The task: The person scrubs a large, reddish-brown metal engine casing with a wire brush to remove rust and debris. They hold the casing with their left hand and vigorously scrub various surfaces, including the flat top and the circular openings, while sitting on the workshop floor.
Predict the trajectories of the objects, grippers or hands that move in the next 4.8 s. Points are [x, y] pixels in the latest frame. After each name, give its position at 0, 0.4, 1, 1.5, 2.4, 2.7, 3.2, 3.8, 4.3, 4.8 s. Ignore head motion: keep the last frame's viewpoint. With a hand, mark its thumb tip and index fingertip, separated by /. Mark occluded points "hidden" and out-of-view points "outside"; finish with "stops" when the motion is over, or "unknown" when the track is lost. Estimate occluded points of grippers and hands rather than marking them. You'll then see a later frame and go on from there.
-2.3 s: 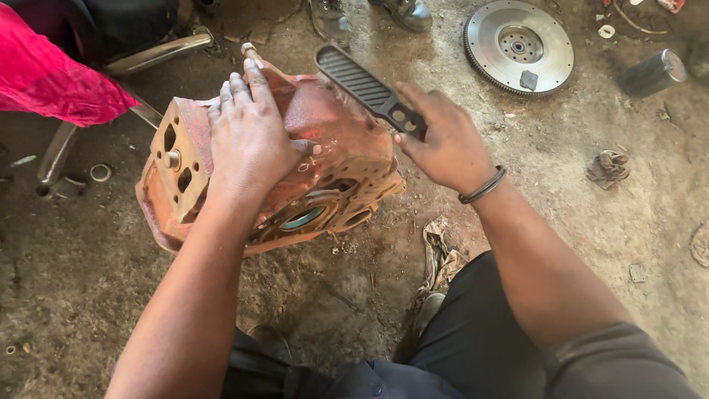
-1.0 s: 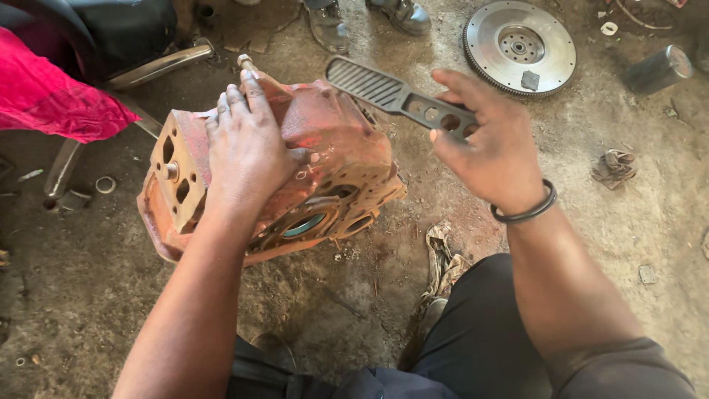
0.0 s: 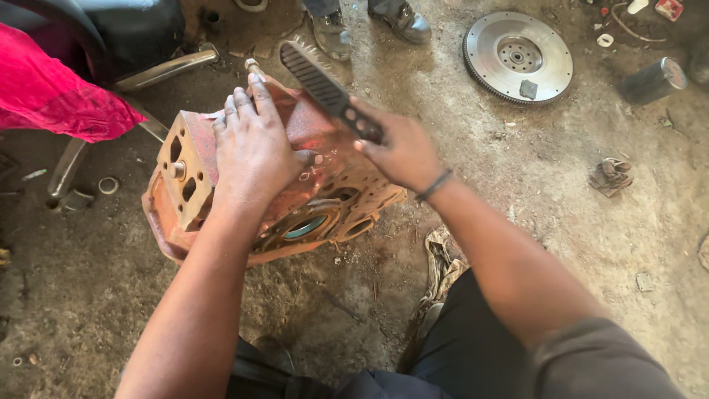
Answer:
black-handled wire brush: [335, 98] [329, 99] [388, 144] [343, 112] [388, 155] [355, 102] [389, 152] [391, 157] [364, 115] [350, 93]
reddish-brown metal engine casing: [279, 176] [278, 176] [271, 179] [268, 179] [259, 178] [259, 174] [262, 180] stops
left hand: [310, 158]/[246, 74] [309, 157]/[246, 73] [316, 157]/[248, 71] [315, 155]/[249, 72] [320, 157]/[240, 73] [320, 154]/[240, 75] [321, 157]/[235, 77] [319, 150]/[244, 67] [320, 156]/[240, 75] [325, 152]/[245, 72]
right hand: [358, 146]/[354, 97] [365, 141]/[350, 96] [413, 181]/[400, 133] [371, 155]/[365, 112] [399, 196]/[409, 143] [367, 133]/[374, 99] [406, 198]/[408, 150] [404, 190]/[401, 142] [376, 153]/[378, 115] [372, 134]/[363, 103]

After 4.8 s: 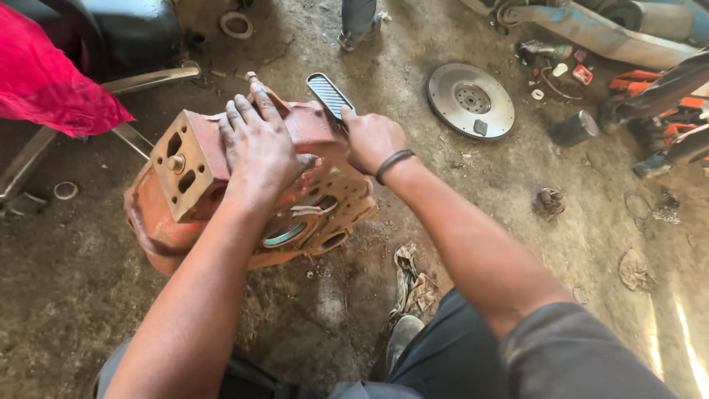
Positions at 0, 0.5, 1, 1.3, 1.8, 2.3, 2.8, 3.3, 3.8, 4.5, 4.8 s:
black-handled wire brush: [339, 106] [352, 129] [395, 173] [395, 158] [370, 145] [364, 134] [359, 120] [375, 136] [366, 124] [382, 166] [366, 135]
reddish-brown metal engine casing: [257, 184] [255, 177] [261, 178] [267, 182] [253, 181] [264, 180] [269, 175] [271, 173] [279, 178] [275, 172] [274, 182]
left hand: [317, 157]/[247, 80] [313, 154]/[242, 79] [316, 152]/[240, 81] [302, 122]/[233, 87] [289, 127]/[233, 84] [257, 118]/[234, 101] [269, 108]/[241, 94] [270, 108]/[239, 90] [278, 109]/[243, 96] [271, 101]/[233, 94] [278, 101]/[246, 91]
right hand: [358, 143]/[350, 116] [367, 177]/[365, 133] [417, 222]/[413, 177] [407, 194]/[409, 166] [380, 178]/[385, 159] [368, 158]/[376, 146] [362, 150]/[375, 137] [372, 161]/[378, 161] [380, 157]/[376, 135] [408, 208]/[401, 175] [384, 178]/[386, 139]

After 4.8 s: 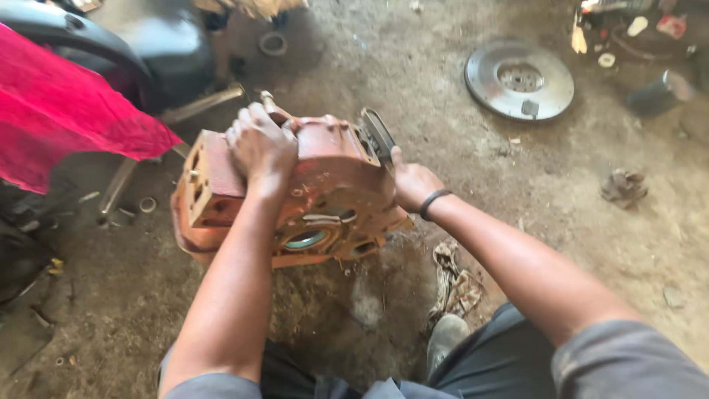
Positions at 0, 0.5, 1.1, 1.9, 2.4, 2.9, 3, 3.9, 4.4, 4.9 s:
black-handled wire brush: [382, 142] [380, 155] [386, 150] [383, 158] [402, 199] [398, 180] [400, 176] [396, 198] [395, 186] [393, 177]
reddish-brown metal engine casing: [290, 191] [290, 207] [292, 206] [276, 199] [279, 189] [284, 182] [287, 184] [294, 185] stops
left hand: [291, 119]/[263, 113] [295, 125]/[265, 116] [347, 170]/[312, 114] [346, 163]/[311, 120] [344, 168]/[300, 111] [347, 175]/[303, 117] [345, 181]/[306, 125] [354, 187]/[322, 121] stops
right hand: [401, 183]/[402, 145] [398, 196]/[399, 149] [402, 190]/[403, 148] [402, 197]/[397, 158] [420, 235]/[410, 194] [415, 212]/[408, 176] [420, 207]/[409, 170] [408, 240]/[408, 192] [412, 232]/[408, 181] [415, 227]/[407, 176]

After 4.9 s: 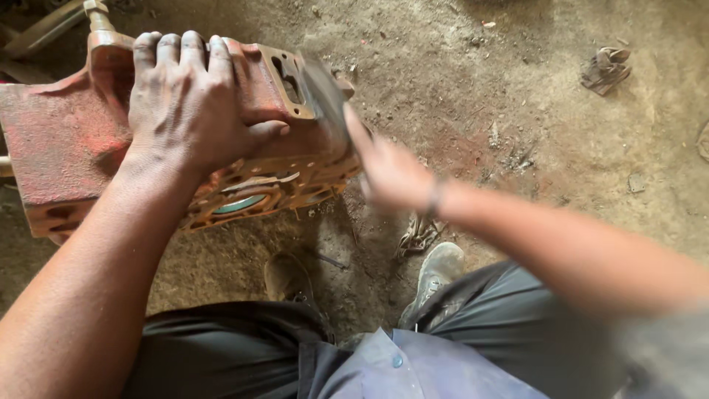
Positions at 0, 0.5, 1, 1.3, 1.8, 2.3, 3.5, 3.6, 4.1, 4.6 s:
black-handled wire brush: [333, 107] [358, 86] [306, 74] [295, 62] [297, 57] [308, 68] [310, 87] [339, 138] [333, 144] [352, 137]
left hand: [284, 135]/[209, 37] [280, 133]/[210, 36] [283, 133]/[210, 33] [283, 135]/[211, 35] [283, 136]/[210, 36] [285, 134]/[213, 42] [266, 101]/[211, 51] [245, 84]/[215, 62] [220, 66]/[208, 58] [221, 77]/[208, 55]
right hand: [372, 171]/[353, 104] [396, 165]/[375, 95] [352, 138]/[330, 71] [339, 130]/[318, 60] [345, 123]/[322, 56] [347, 133]/[330, 63] [353, 155]/[329, 83] [378, 198]/[351, 128] [375, 200]/[346, 130] [379, 192]/[364, 127]

